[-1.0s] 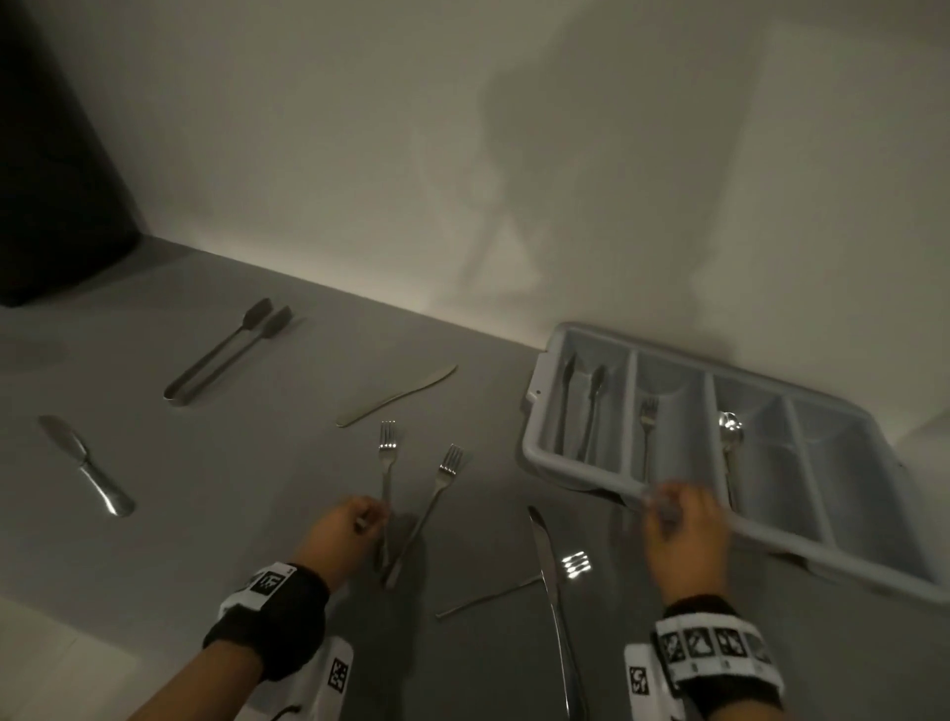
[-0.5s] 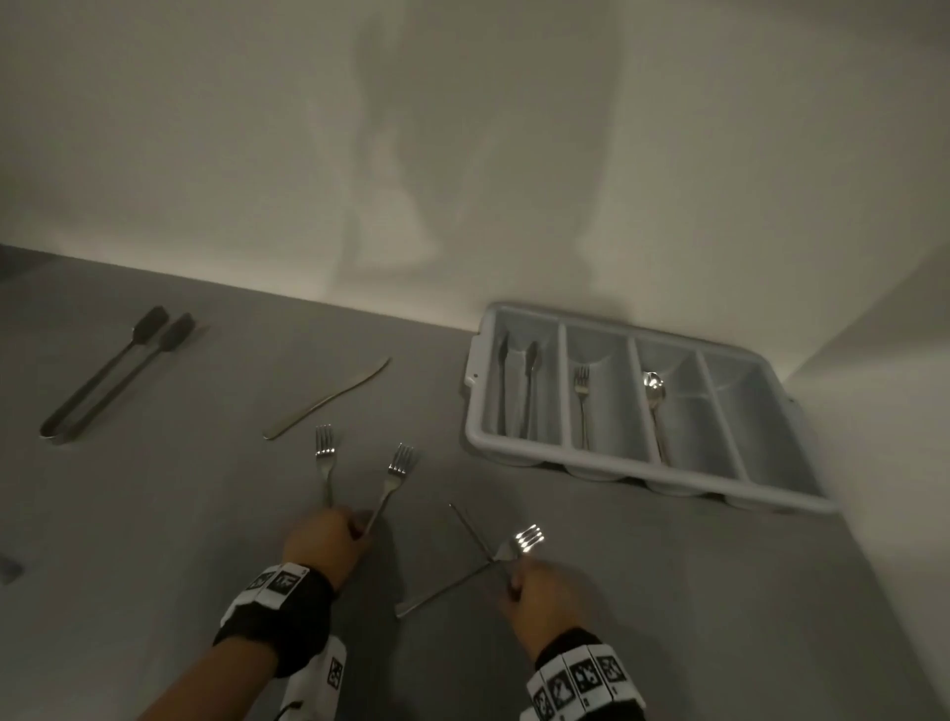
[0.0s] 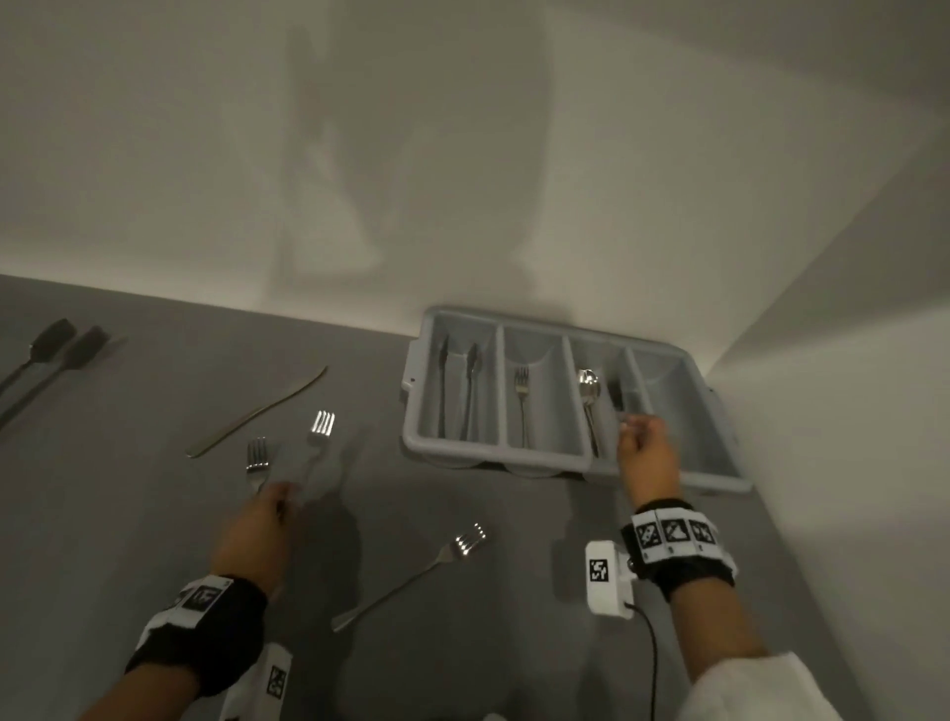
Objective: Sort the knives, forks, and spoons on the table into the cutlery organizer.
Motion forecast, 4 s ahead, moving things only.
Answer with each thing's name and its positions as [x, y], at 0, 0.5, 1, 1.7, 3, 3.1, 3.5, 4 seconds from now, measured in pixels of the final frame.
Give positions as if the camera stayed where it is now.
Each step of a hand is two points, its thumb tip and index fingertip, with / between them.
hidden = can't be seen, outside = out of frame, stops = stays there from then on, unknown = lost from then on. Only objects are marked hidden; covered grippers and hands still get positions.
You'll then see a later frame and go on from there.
silver fork: [307, 468] [512, 375] [538, 401] [523, 406] stops
silver fork: [257, 485] [257, 485] [257, 485] [257, 485] [271, 492] [275, 484] [362, 408] [530, 395]
silver fork: [413, 577] hidden hidden [430, 574] [559, 360] [545, 379] [526, 398] hidden
silver table knife: [625, 416] [660, 414] [681, 415] hidden hidden hidden hidden [688, 422]
left hand: [291, 506]/[297, 494] [513, 410]/[516, 388] [556, 424]/[544, 425] [348, 492]/[374, 481] [254, 524]/[259, 521] [260, 517]/[271, 510] [347, 447]/[364, 439] [547, 411]/[544, 410]
right hand: [628, 427]/[625, 422] [662, 431]/[656, 429] [669, 437]/[665, 424] [459, 556]/[471, 582] [557, 391]/[561, 370] [544, 405]/[546, 399] [516, 417]/[522, 426] [610, 489]/[611, 478]

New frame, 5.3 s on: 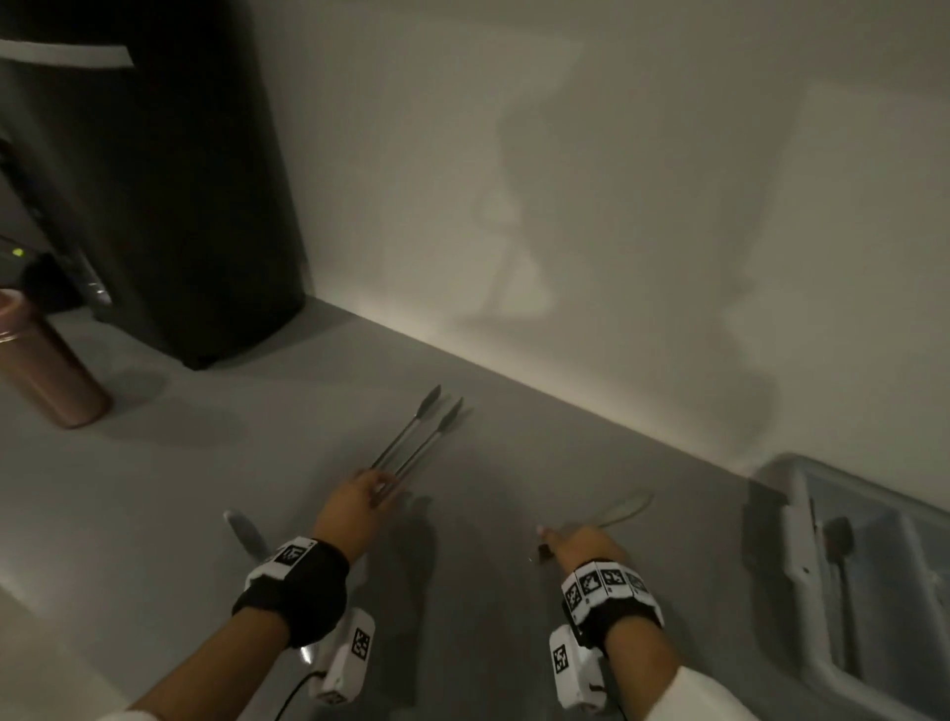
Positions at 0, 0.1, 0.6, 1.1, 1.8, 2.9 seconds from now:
silver table knife: [594, 526] [593, 528] [604, 535] outside outside hidden
metal tongs: [410, 447] [409, 444] [428, 447] [715, 558] [889, 598] [949, 648]
left hand: [393, 499]/[394, 486] [390, 484]/[382, 461] [420, 491]/[399, 475] [693, 639]/[674, 602] [896, 636]/[842, 612] outside
right hand: [541, 524]/[554, 551] [539, 528]/[548, 549] [625, 599]/[611, 587] outside outside outside

